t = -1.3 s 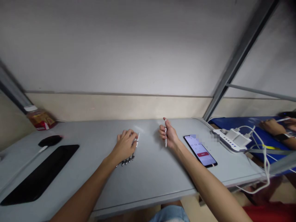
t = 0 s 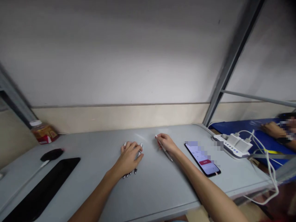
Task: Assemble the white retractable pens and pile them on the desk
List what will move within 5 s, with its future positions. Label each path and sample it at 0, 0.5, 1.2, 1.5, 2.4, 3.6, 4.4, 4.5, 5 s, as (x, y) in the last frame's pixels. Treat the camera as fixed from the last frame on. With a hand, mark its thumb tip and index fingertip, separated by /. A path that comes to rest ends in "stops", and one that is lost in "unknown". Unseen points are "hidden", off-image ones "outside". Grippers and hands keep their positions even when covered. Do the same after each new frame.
white retractable pen: (164, 149) (167, 156) hidden hidden hidden hidden (168, 151) stops
white retractable pen: (139, 156) (140, 155) (144, 151) (145, 148) (144, 146) (144, 147) (146, 151) stops
left hand: (142, 154)/(142, 153) (144, 156)/(145, 156) (144, 152)/(147, 152) (143, 150)/(149, 149) (140, 147)/(141, 149) (138, 148)/(138, 154) (141, 151)/(141, 156) stops
right hand: (156, 137)/(157, 140) (162, 143)/(162, 143) (163, 144)/(160, 140) (149, 149)/(146, 143) (150, 143)/(152, 152) (149, 147)/(147, 148) (149, 153)/(145, 151) stops

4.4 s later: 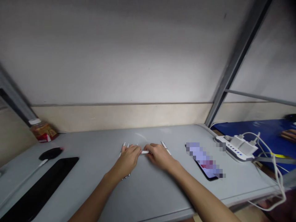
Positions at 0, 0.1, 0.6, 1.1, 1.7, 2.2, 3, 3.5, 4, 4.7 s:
white retractable pen: (145, 152) (144, 151) (145, 152) (146, 152) (138, 143) (141, 144) (144, 149) stops
left hand: (140, 152)/(140, 156) (140, 151)/(139, 156) (140, 151)/(140, 156) (142, 154)/(143, 154) (136, 146)/(140, 145) (136, 148)/(143, 144) (141, 151)/(142, 153) (142, 151)/(143, 151) (142, 152)/(142, 154) (138, 149)/(139, 153)
right hand: (149, 154)/(145, 151) (146, 154)/(144, 153) (147, 153)/(144, 151) (150, 152)/(145, 151) (155, 137)/(151, 137) (154, 143)/(151, 143) (146, 150)/(143, 150) (149, 152)/(145, 150) (146, 151)/(143, 150) (145, 153)/(144, 150)

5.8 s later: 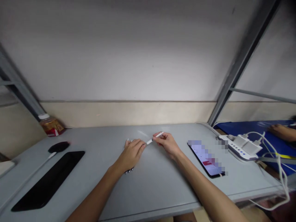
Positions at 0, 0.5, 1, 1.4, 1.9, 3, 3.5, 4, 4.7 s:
white retractable pen: (153, 139) (169, 141) (169, 142) (168, 140) (167, 150) (175, 162) stops
white retractable pen: (136, 153) (136, 153) (136, 153) (136, 153) (136, 153) (141, 152) (148, 148) (149, 145) (147, 145)
left hand: (144, 147)/(145, 150) (143, 147)/(143, 152) (137, 145)/(138, 146) (137, 146)/(138, 146) (140, 149)/(140, 148) (142, 152)/(137, 156) (148, 147)/(147, 149) (142, 145)/(142, 149) (143, 147)/(142, 149)
right hand: (154, 138)/(153, 138) (168, 125)/(165, 124) (167, 126)/(165, 125) (166, 127)/(165, 126) (162, 139)/(162, 138) (167, 141)/(167, 136) (152, 146)/(150, 142) (155, 141)/(157, 151) (154, 145)/(154, 143)

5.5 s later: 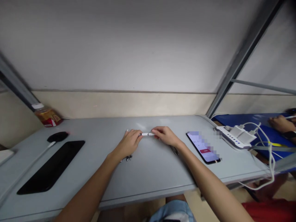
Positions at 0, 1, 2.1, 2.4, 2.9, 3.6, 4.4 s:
right hand: (153, 135)/(153, 134) (160, 131)/(155, 129) (152, 134)/(147, 133) (153, 131)/(150, 133) (153, 134)/(154, 133) (153, 133)/(153, 131) (154, 131)/(154, 136)

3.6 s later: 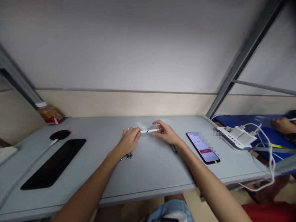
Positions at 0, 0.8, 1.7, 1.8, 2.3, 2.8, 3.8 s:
white retractable pen: (147, 131) (148, 133) (147, 134) (149, 132) (167, 128) (167, 128) (165, 135)
right hand: (154, 132)/(153, 130) (154, 130)/(154, 135) (152, 132)/(154, 137) (152, 131)/(153, 134) (167, 118)/(165, 114) (166, 118)/(164, 114) (164, 127)/(161, 122)

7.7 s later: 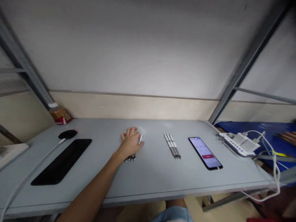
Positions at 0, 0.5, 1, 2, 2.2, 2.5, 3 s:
white retractable pen: (140, 141) (148, 142) (152, 135) stops
left hand: (142, 142)/(139, 141) (148, 144)/(145, 146) (148, 136)/(147, 139) (145, 137)/(144, 141) (145, 136)/(145, 139) stops

